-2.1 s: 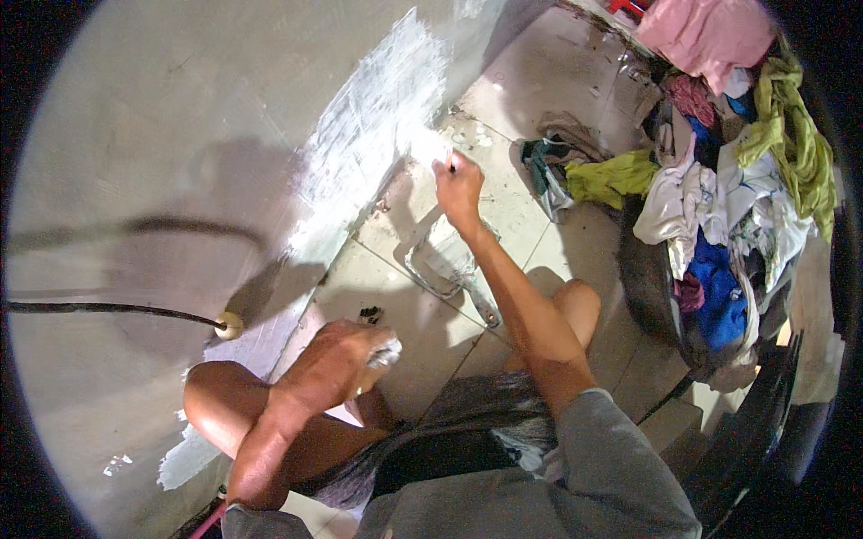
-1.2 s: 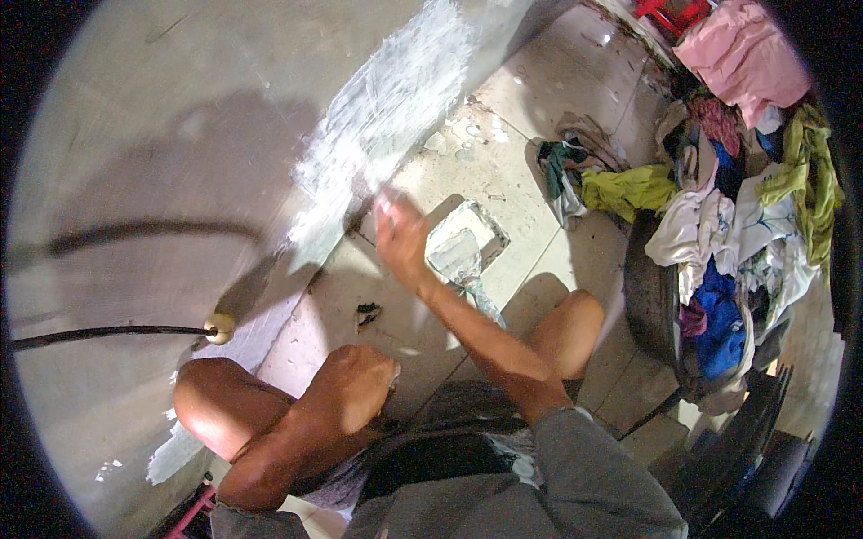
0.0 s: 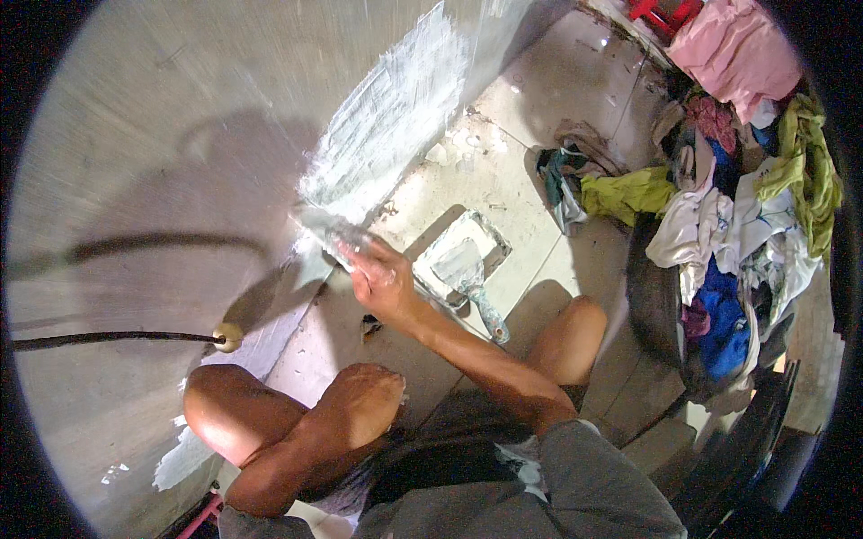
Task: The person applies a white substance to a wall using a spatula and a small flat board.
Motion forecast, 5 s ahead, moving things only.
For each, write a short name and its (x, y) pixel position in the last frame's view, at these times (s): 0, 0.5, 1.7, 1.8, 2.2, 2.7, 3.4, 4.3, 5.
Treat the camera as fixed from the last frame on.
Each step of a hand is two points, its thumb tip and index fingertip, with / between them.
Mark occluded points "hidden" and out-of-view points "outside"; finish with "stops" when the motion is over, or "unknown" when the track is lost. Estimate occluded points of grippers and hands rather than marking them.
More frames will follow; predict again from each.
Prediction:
wide flat scraper with orange trim: (328, 233) (367, 200) (438, 57) (406, 84) (347, 223) (321, 259) (346, 250) (447, 124) (406, 157)
left hand: (388, 402)/(384, 396) (392, 402)/(391, 385) (394, 402)/(385, 392) (396, 410)/(385, 396) (405, 430)/(391, 412) (404, 430)/(386, 413) (405, 433)/(387, 415) (407, 422)/(385, 404) (408, 419)/(391, 408)
right hand: (359, 261)/(349, 239) (374, 228)/(375, 228) (445, 82)/(447, 67) (413, 121)/(414, 100) (366, 253)/(363, 231) (340, 284)/(337, 273) (366, 268)/(364, 273) (454, 146)/(455, 146) (409, 178)/(409, 167)

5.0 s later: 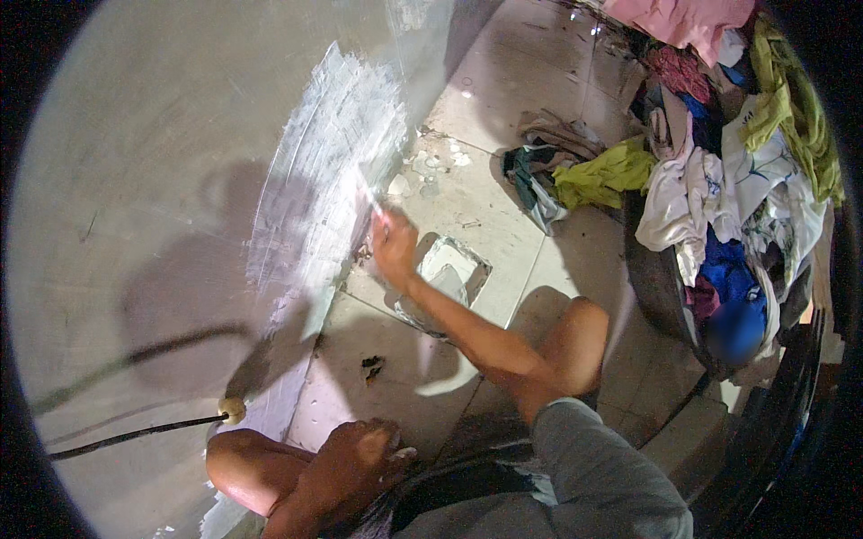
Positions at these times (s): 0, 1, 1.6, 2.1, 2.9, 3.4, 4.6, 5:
wide flat scraper with orange trim: (371, 198) (354, 258) (344, 276) (326, 282) (359, 258) (341, 235) (376, 285) (426, 323)
left hand: (407, 459)/(392, 450) (403, 456)/(380, 445) (406, 462)/(384, 451) (405, 463)/(382, 453) (411, 467)/(388, 450) (405, 476)/(392, 467) (410, 484)/(391, 465) (407, 467)/(388, 446)
right hand: (378, 219)/(377, 207) (369, 279)/(366, 268) (359, 289)/(357, 284) (348, 307)/(343, 298) (366, 270)/(368, 281) (354, 239)/(354, 232) (381, 288)/(385, 293) (435, 331)/(428, 322)

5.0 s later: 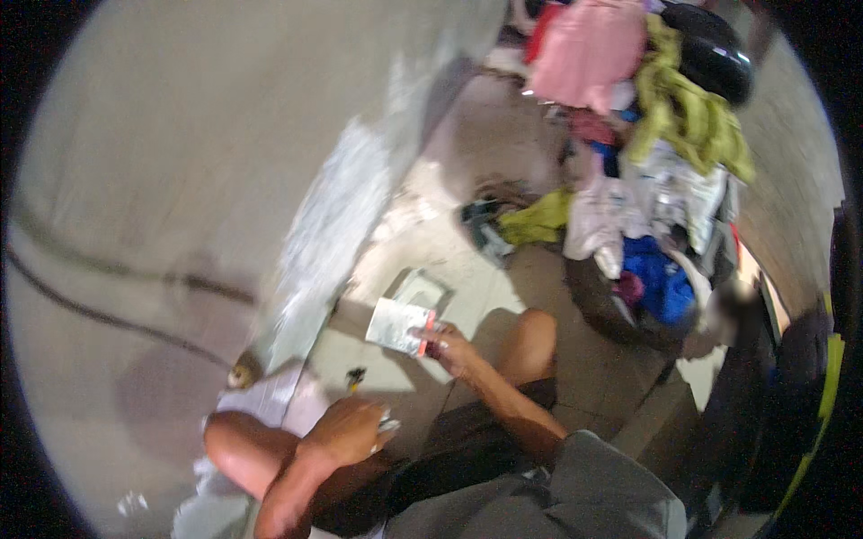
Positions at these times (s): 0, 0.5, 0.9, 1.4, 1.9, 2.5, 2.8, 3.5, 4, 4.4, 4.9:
wide flat scraper with orange trim: (402, 327) (403, 332) (379, 293) (348, 227) (340, 168) (344, 164) (362, 203) (371, 200) (381, 144) (370, 163) (375, 169)
left hand: (394, 433)/(376, 420) (372, 422)/(364, 408) (374, 416)/(362, 408) (392, 421)/(380, 417) (391, 421)/(383, 413) (393, 418)/(380, 412) (390, 419)/(381, 407) (391, 419)/(375, 410) (393, 419)/(377, 410) (377, 429)/(372, 416) (383, 433)/(382, 418)
right hand: (410, 332)/(404, 329) (411, 335)/(409, 337) (396, 297)/(388, 298) (358, 225)/(358, 224) (358, 164)/(356, 165) (363, 161)/(361, 161) (372, 193)/(372, 194) (378, 191)/(379, 193) (390, 149)/(386, 147) (368, 189)/(371, 182) (382, 190)/(385, 179)

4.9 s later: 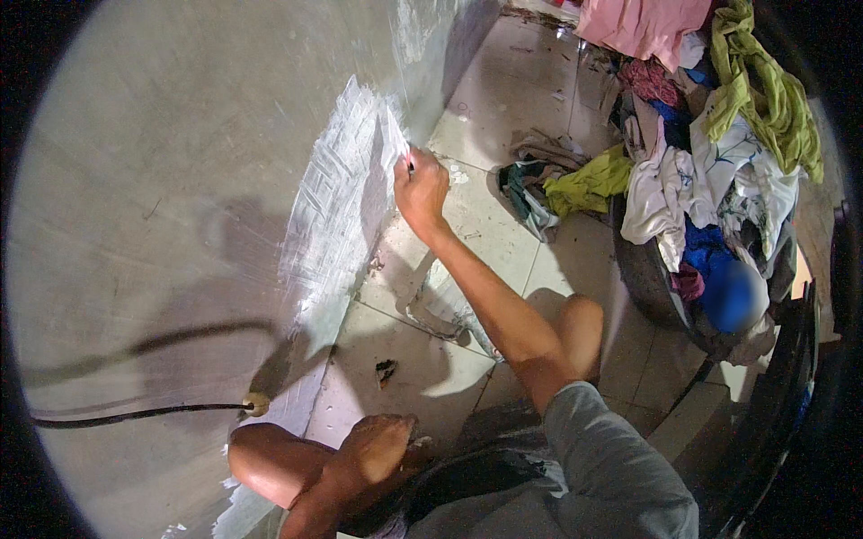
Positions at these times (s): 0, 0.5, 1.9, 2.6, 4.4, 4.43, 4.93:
wide flat scraper with orange trim: (394, 136) (389, 118) (349, 174) (387, 124) (352, 162) (348, 161) (365, 267)
left hand: (411, 450)/(410, 432) (412, 446)/(410, 433) (422, 446)/(406, 438) (414, 450)/(406, 437) (426, 464)/(410, 452) stops
right hand: (404, 162)/(407, 148) (400, 142)/(400, 136) (366, 208)/(366, 197) (401, 143)/(403, 136) (369, 185)/(374, 185) (367, 191)/(371, 188) (389, 288)/(392, 288)

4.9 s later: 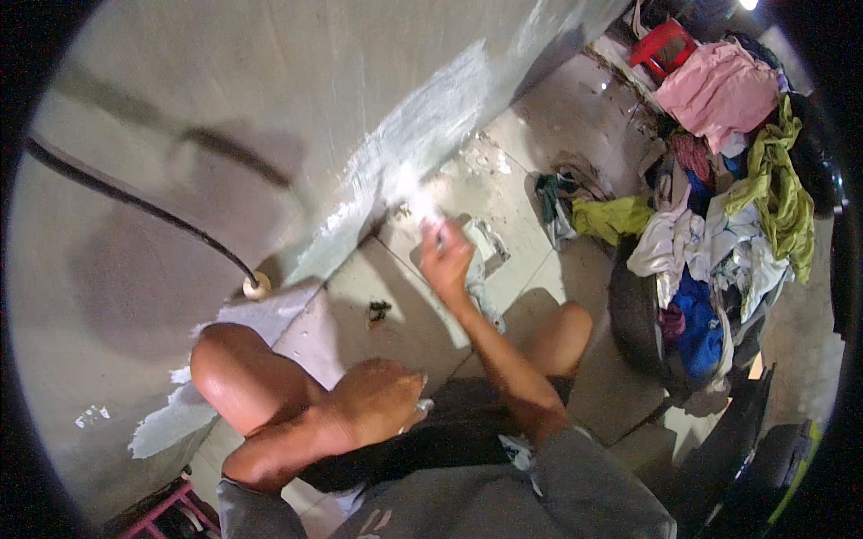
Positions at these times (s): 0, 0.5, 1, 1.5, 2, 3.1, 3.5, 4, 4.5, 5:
wide flat scraper with orange trim: (415, 198) (453, 150) (369, 229) (392, 200) (444, 143) (431, 144) (371, 193) (455, 167) (400, 144) (432, 256)
right hand: (432, 225)/(432, 228) (455, 172)/(458, 171) (388, 247)/(389, 241) (399, 227)/(402, 221) (448, 162)/(452, 156) (433, 174)/(435, 169) (382, 226)/(384, 218) (463, 195)/(461, 194) (410, 178)/(411, 169) (445, 278)/(442, 274)

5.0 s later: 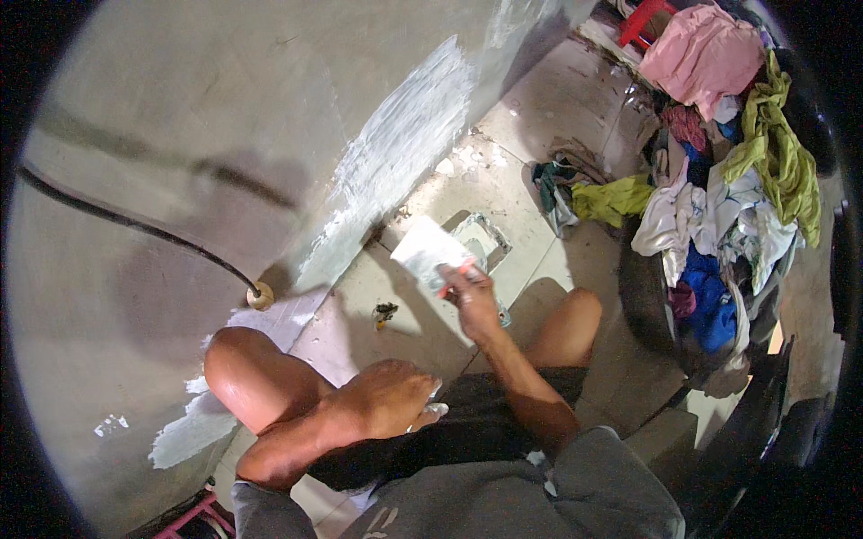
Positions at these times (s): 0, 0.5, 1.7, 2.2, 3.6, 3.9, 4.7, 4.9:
wide flat scraper with orange trim: (431, 255) (508, 265) (442, 293) (391, 265) (399, 237) (418, 266) (429, 279) (427, 278)
left hand: (436, 413)/(421, 396) (428, 398)/(420, 380) (431, 391)/(425, 371) (430, 396)/(427, 378) (421, 390)/(416, 391) (415, 343)/(399, 337) (417, 292)/(417, 296) (417, 293)/(417, 295)
right hand: (446, 275)/(443, 271) (520, 282)/(515, 277) (458, 306)/(453, 298) (398, 267)/(399, 269) (412, 243)/(411, 240) (435, 282)/(432, 278) (486, 304)/(500, 280) (481, 307)/(488, 281)

